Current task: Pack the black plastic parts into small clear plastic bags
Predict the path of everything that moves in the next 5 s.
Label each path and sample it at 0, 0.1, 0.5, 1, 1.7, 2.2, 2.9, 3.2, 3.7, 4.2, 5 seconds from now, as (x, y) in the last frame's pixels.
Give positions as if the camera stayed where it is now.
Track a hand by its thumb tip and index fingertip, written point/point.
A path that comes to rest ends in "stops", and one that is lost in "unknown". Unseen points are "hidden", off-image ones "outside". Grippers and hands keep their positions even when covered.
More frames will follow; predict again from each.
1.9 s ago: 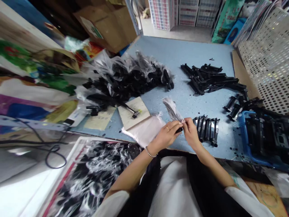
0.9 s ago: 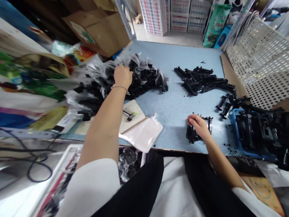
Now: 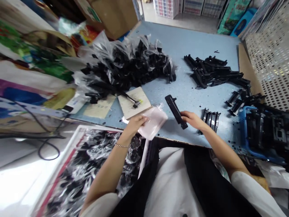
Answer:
pair of black plastic parts: (176, 112) (166, 117) (157, 124) (165, 109) (135, 48) hidden hidden hidden hidden hidden hidden
small clear plastic bag: (152, 121) (150, 122) (152, 121) (163, 109) (131, 42) hidden hidden hidden hidden hidden hidden
pair of black plastic parts: (206, 119) (206, 119) (206, 119) (206, 119) (206, 119) (201, 120) (166, 128) (160, 124) (170, 98) hidden hidden
small clear plastic bag: hidden hidden hidden hidden (150, 121) (154, 120) (150, 122) (151, 121) (169, 93) hidden hidden
left hand: (148, 118)/(148, 120) (148, 118)/(147, 119) (143, 122)/(148, 114) (166, 135)/(175, 123) (142, 60)/(139, 56) (153, 123)/(152, 125) (145, 117)/(145, 117) (148, 121)/(150, 121) (174, 119)/(174, 110) unknown
right hand: (179, 118)/(176, 118) (171, 125)/(169, 127) (164, 130)/(164, 132) (166, 123)/(167, 124) (208, 112)/(204, 109) (203, 124)/(205, 118) (167, 134)/(166, 133) (160, 129)/(159, 129) (175, 113)/(176, 101) (189, 116)/(187, 115) (217, 119)/(211, 114)

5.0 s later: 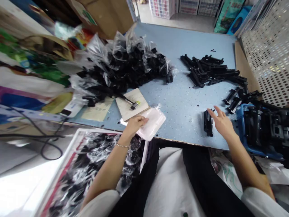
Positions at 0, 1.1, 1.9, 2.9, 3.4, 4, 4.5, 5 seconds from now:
pair of black plastic parts: (208, 123) (149, 119) (120, 41) hidden hidden hidden hidden hidden
small clear plastic bag: (150, 123) (150, 116) (120, 35) hidden hidden hidden hidden hidden
pair of black plastic parts: hidden hidden hidden (200, 91) (202, 106) (191, 115) stops
pair of black plastic parts: hidden hidden hidden (197, 83) (197, 83) (197, 83) (197, 96) hidden
left hand: (149, 120)/(145, 123) (150, 131)/(156, 119) (130, 47)/(124, 45) (195, 96)/(201, 98) (198, 111)/(190, 101) (188, 111)/(187, 108) (194, 99)/(191, 95) unknown
right hand: (215, 117)/(209, 112) (158, 125)/(157, 127) (182, 119)/(180, 116) (208, 106)/(206, 102) (203, 100)/(198, 107) (192, 94)/(192, 98) (202, 99)/(200, 101) (200, 97)/(194, 106)

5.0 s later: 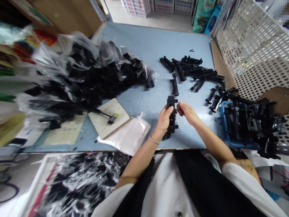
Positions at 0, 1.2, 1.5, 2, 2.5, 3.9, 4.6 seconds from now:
pair of black plastic parts: (171, 131) (171, 131) (171, 131) (171, 131) (171, 131) (184, 138) (187, 138)
pair of black plastic parts: hidden (167, 128) (191, 118) stops
pair of black plastic parts: (175, 86) (174, 83) (161, 101) (164, 107) (159, 122) (182, 118) (182, 118)
pair of black plastic parts: hidden hidden hidden hidden hidden (159, 108) (164, 124)
right hand: (179, 105)/(176, 113) (175, 87)/(175, 88) (175, 102)/(173, 110) (173, 111)/(172, 115) (191, 85)/(190, 86) (173, 116)/(173, 120) (185, 117)/(181, 110)

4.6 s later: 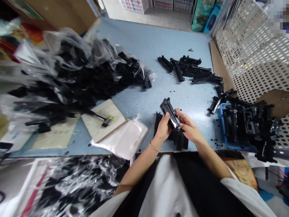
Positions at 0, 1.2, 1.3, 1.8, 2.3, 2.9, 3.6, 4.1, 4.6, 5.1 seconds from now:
pair of black plastic parts: (184, 141) (182, 130) (188, 126) (198, 123) stops
pair of black plastic parts: (171, 115) (153, 124) (156, 121) (163, 146) (146, 127) (126, 125) (128, 136) (125, 104) (113, 72) (101, 42)
small clear plastic bag: (126, 138) (126, 138) (126, 138) (126, 138) (127, 141) (120, 143) (120, 138) (115, 100) (105, 65) (96, 35)
left hand: (168, 114)/(172, 109) (156, 115)/(153, 115) (155, 114)/(158, 117) (155, 138)/(160, 143) (126, 135)/(125, 138) (115, 141)/(124, 137) (130, 157)/(134, 146) (138, 120)/(139, 112) unknown
right hand: (183, 119)/(178, 112) (178, 136)/(177, 126) (183, 132)/(181, 123) (175, 146)/(170, 136) (148, 138)/(148, 136) (132, 132)/(133, 134) (134, 140)/(139, 141) (151, 127)/(147, 120) (163, 130)/(162, 130) (170, 129)/(168, 127)

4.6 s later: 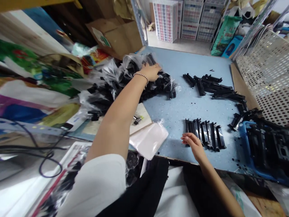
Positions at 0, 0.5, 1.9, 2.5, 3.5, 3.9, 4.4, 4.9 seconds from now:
pair of black plastic parts: (200, 132) (200, 132) (200, 132) (200, 132) (163, 139) (159, 139) (173, 126) (167, 108)
pair of black plastic parts: (190, 128) (190, 128) (156, 146) (158, 111) (153, 107) (153, 107) (153, 107) hidden
pair of black plastic parts: (156, 83) (152, 63) hidden hidden hidden hidden hidden hidden
small clear plastic bag: (155, 78) (152, 59) hidden hidden hidden hidden hidden hidden
small clear plastic bag: (150, 139) (150, 139) (148, 141) (156, 108) (153, 105) (153, 105) (153, 105) hidden
small clear plastic bag: hidden hidden hidden (151, 142) (148, 142) (153, 135) (169, 120) (163, 107)
right hand: (185, 136)/(183, 136) (192, 136)/(189, 135) (159, 148)/(160, 150) (170, 131)/(166, 126) (167, 150)/(166, 149) (159, 148)/(158, 148) (172, 133)/(171, 132) (168, 121)/(167, 111)

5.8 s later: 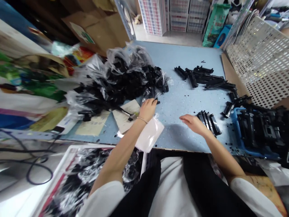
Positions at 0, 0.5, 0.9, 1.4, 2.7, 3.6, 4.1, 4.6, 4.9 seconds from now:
pair of black plastic parts: (214, 124) (214, 124) (214, 124) (214, 124) (204, 122) (149, 139) (150, 118) (136, 102) (138, 102)
pair of black plastic parts: (204, 122) (194, 126) (156, 135) (152, 121) hidden hidden hidden hidden hidden
small clear plastic bag: (149, 134) (149, 133) (148, 133) (151, 120) hidden hidden hidden hidden hidden
small clear plastic bag: hidden hidden hidden (135, 134) (150, 130) (146, 133) (154, 111) (138, 96) (138, 100)
left hand: (155, 107)/(158, 105) (148, 132)/(146, 134) (141, 132)/(145, 130) (155, 142)/(160, 131) (148, 134)/(148, 135) (135, 132)/(141, 123) (153, 133)/(156, 120) (139, 112)/(143, 103) (142, 114)/(144, 102)
right hand: (184, 120)/(181, 120) (196, 118)/(192, 119) (162, 142)/(163, 141) (156, 132)/(158, 133) (207, 126)/(207, 124) (158, 138)/(155, 141) (156, 126)/(156, 126) (151, 121)/(147, 119) (170, 119)/(168, 118)

